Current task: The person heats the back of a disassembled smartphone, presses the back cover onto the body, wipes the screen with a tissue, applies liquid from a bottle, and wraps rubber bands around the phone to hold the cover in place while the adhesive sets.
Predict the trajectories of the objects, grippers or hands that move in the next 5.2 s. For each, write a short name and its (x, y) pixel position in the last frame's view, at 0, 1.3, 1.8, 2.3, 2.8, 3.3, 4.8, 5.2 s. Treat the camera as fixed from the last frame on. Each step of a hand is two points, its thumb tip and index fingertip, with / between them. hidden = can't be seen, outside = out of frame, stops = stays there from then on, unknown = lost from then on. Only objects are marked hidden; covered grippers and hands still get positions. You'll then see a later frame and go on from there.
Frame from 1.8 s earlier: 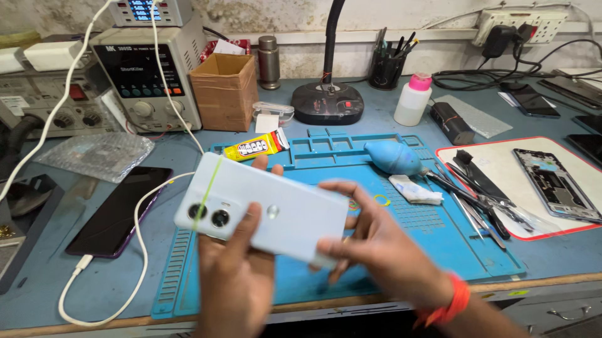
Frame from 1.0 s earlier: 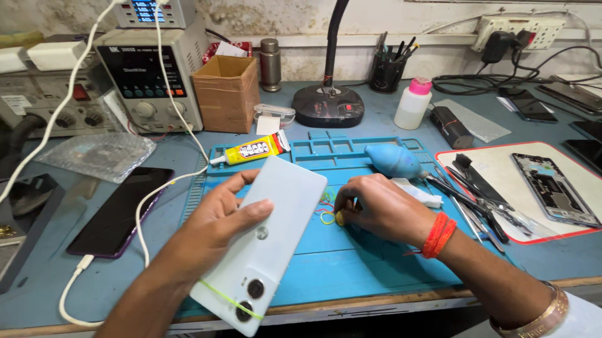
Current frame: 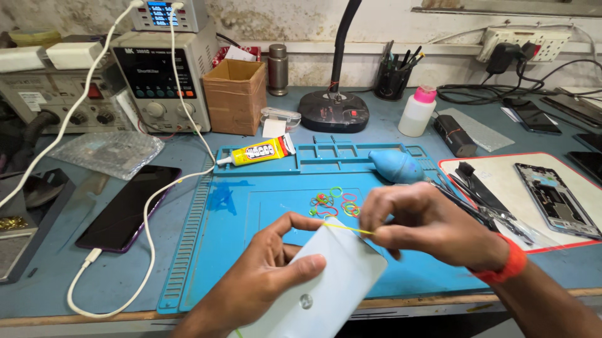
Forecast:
pale blue smartphone: (315, 291) (335, 295) (316, 285) (357, 245) (335, 205) (337, 183) (318, 206) (266, 187)
yellow rubber band: (348, 228) (372, 293) (351, 255) (378, 232) (350, 190) (351, 168) (298, 262) (266, 242)
left hand: (322, 261)/(326, 234) (326, 325)/(376, 282) (297, 313)/(352, 259) (331, 280)/(395, 223) (317, 227)/(338, 184) (328, 207)/(330, 157) (306, 210)/(337, 210) (267, 199)/(292, 194)
right hand: (383, 236)/(391, 245) outside/(366, 234) (429, 325)/(414, 321) (418, 182)/(401, 187) (346, 222)/(344, 187) (361, 197)/(371, 180) (332, 168)/(323, 146) (339, 229)/(332, 221)

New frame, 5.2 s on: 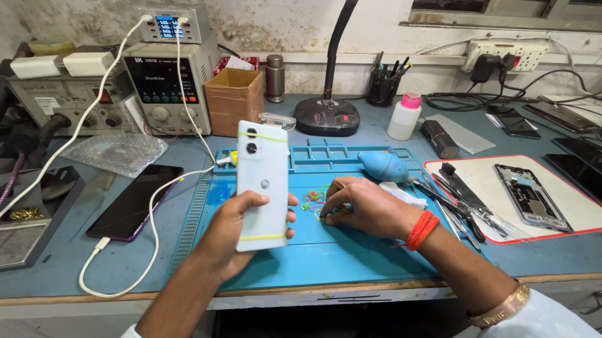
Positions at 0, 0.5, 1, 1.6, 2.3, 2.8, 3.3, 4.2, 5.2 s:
pale blue smartphone: (262, 186) (295, 207) (293, 220) (303, 213) (332, 224) (323, 234) (346, 273) (360, 199) (347, 211)
yellow rubber band: (262, 238) (283, 265) (269, 285) (284, 273) (285, 280) (286, 285) hidden hidden hidden
yellow rubber band: (325, 218) (334, 191) (385, 204) (337, 205) (376, 215) (332, 214) (362, 263) (366, 192) (346, 207)
left hand: (264, 196)/(287, 193) (288, 223)/(322, 210) (269, 239)/(325, 239) (295, 226)/(321, 205) (310, 255)/(352, 199) (308, 262)/(345, 244) (318, 300)/(363, 252) (348, 233)/(351, 171) (351, 235)/(335, 208)
right hand: (331, 227)/(325, 219) (335, 188)/(324, 195) (452, 155)/(415, 168) (377, 235)/(377, 240) (392, 233)/(347, 186) (384, 322)/(352, 261) (426, 209)/(398, 214) (374, 227)/(390, 189) (344, 229)/(358, 208)

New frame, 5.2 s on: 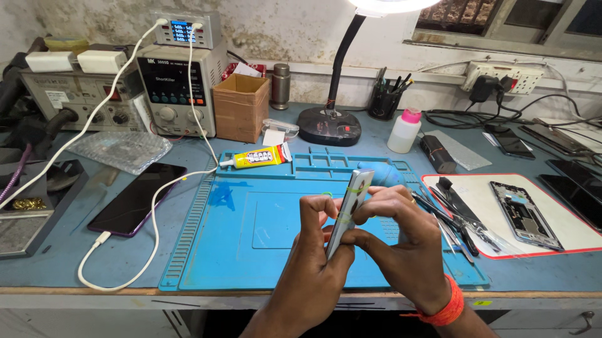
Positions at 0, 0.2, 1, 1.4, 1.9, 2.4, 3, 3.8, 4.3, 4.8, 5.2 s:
pale blue smartphone: (346, 218) (345, 219) (323, 234) (294, 191) (310, 217) (278, 199) (298, 207) (307, 216) (285, 206) (281, 206) (292, 216)
yellow rubber band: hidden hidden (317, 296) (325, 244) (350, 168) (280, 150) (311, 156) (323, 160) (296, 148) (290, 149) (307, 160)
yellow rubber band: (346, 214) (343, 221) (324, 209) (286, 177) (302, 240) (279, 216) (303, 231) (312, 246) (292, 235) (288, 235) (298, 244)
yellow rubber band: hidden hidden hidden hidden hidden (341, 214) (346, 192) (335, 230) (325, 262) stops
left hand: (349, 242)/(335, 215) (345, 241)/(331, 218) (324, 238)/(325, 196) (302, 197)/(284, 162) (282, 211)/(325, 199) (279, 219)/(282, 179) (297, 228)/(313, 188) (297, 234)/(347, 221) (273, 226)/(317, 202) (269, 227)/(311, 199) (278, 232)/(325, 214)
right hand: (342, 236)/(358, 216) (341, 238)/(351, 222) (350, 229)/(358, 209) (340, 228)/(343, 185) (344, 170)/(337, 138) (341, 211)/(336, 205) (347, 195)/(347, 192) (349, 196)/(345, 204) (355, 204)/(350, 196) (332, 196)/(337, 194) (330, 187)/(329, 189)

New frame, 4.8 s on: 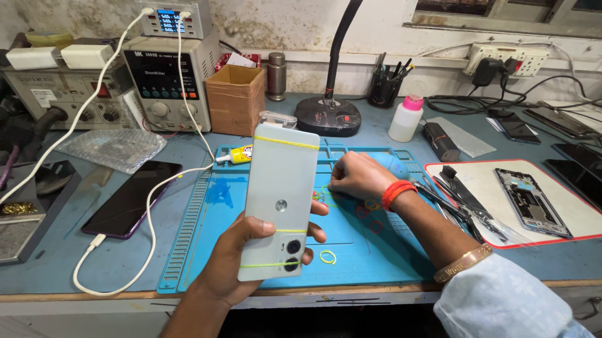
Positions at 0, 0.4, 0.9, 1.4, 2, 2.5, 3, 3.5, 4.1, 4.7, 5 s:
pale blue smartphone: (279, 202) (291, 212) (296, 217) (304, 241) (284, 223) (346, 253) (348, 248) (333, 253) (347, 247) (370, 216) (335, 198)
yellow rubber band: (287, 143) (306, 153) (310, 156) (334, 191) (298, 158) (395, 241) (387, 228) (361, 220) (388, 236) (396, 193) (353, 156)
yellow rubber band: (288, 231) (298, 241) (302, 246) (300, 273) (290, 252) (336, 267) hidden hidden (351, 254) (341, 251) (336, 249)
green rubber band: (327, 189) (335, 185) (336, 198) (401, 175) (344, 214) (382, 225) (332, 270) (355, 249) (356, 229) (373, 223) (339, 190)
left hand: (268, 224)/(311, 193) (277, 229)/(325, 208) (281, 237)/(330, 214) (286, 275)/(329, 218) (273, 243)/(312, 216) (316, 290)/(360, 226) (318, 287)/(354, 232) (306, 310)/(350, 269) (321, 277)/(355, 220) (349, 253)/(359, 192) (345, 230)/(342, 178)
right hand: (333, 188)/(338, 185) (331, 180)/(329, 181) (330, 199)/(321, 192) (549, 156)/(472, 139) (421, 198)/(413, 226) (405, 238)/(368, 189) (371, 323)/(335, 305) (393, 225)/(383, 238) (388, 269)/(371, 221) (375, 252)/(412, 224) (404, 223)/(417, 206)

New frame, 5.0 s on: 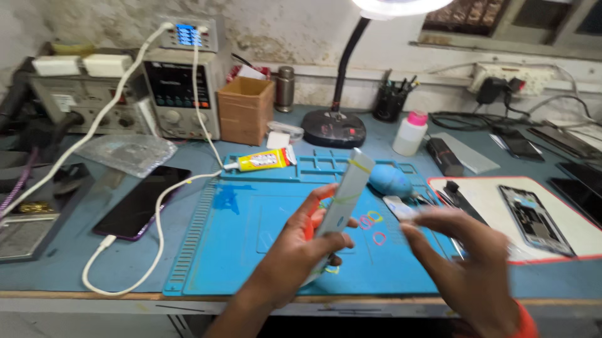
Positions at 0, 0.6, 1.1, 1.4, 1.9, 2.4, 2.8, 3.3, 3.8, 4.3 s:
pale blue smartphone: (340, 208) (333, 228) (353, 209) (344, 195) (281, 200) (277, 206) (281, 209) (283, 211) (281, 210) (262, 199)
yellow rubber band: (358, 167) (350, 173) (357, 161) (347, 156) (283, 163) (275, 172) (276, 177) (279, 182) (274, 181) (230, 147)
yellow rubber band: (339, 259) (328, 254) (352, 230) (338, 220) (280, 223) (278, 229) (280, 230) (281, 233) (280, 233) (267, 214)
green rubber band: (344, 199) (339, 209) (354, 193) (346, 189) (289, 193) (288, 199) (291, 204) (293, 208) (289, 207) (243, 181)
green rubber band: hidden hidden hidden hidden hidden (338, 213) (340, 212) (317, 148) (307, 168) (276, 192)
left hand: (349, 240)/(346, 188) (293, 209)/(328, 203) (197, 164)/(194, 165) (327, 187)/(319, 155) (279, 178)/(272, 157) (288, 180)/(279, 161) (299, 177)/(293, 167) (304, 184)/(301, 158) (300, 180)/(296, 174) (226, 145)/(237, 148)
right hand: (407, 236)/(420, 219) (370, 229)/(372, 218) (374, 201)/(391, 192) (363, 194)/(381, 185) (352, 216)/(349, 205) (340, 209)/(339, 203) (342, 208)/(343, 202) (325, 158)/(324, 154) (321, 170)/(325, 151) (312, 239)/(333, 245)

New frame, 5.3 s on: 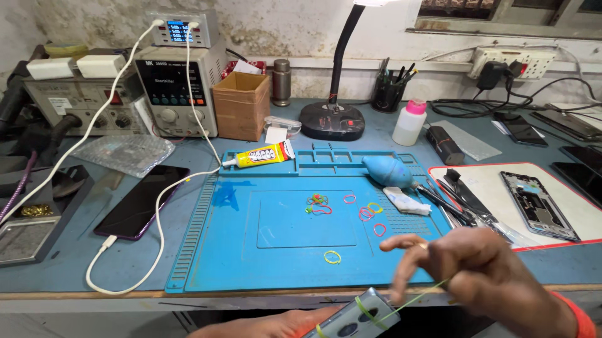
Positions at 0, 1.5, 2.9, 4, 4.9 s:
pale blue smartphone: (348, 321) (331, 285) (271, 202) (283, 201) (283, 205)
yellow rubber band: (320, 331) hidden (278, 189) (293, 188) (295, 194)
green rubber band: (409, 302) (359, 246) (272, 210) (280, 212) (281, 215)
left hand: outside/(385, 330) (327, 312)/(357, 264) (281, 177)/(260, 153) (288, 166)/(263, 149) (294, 169)/(279, 154)
right hand: (448, 291)/(468, 292) (386, 326)/(355, 250) (347, 193)/(346, 187) (371, 210)/(372, 206) (328, 201)/(329, 193)

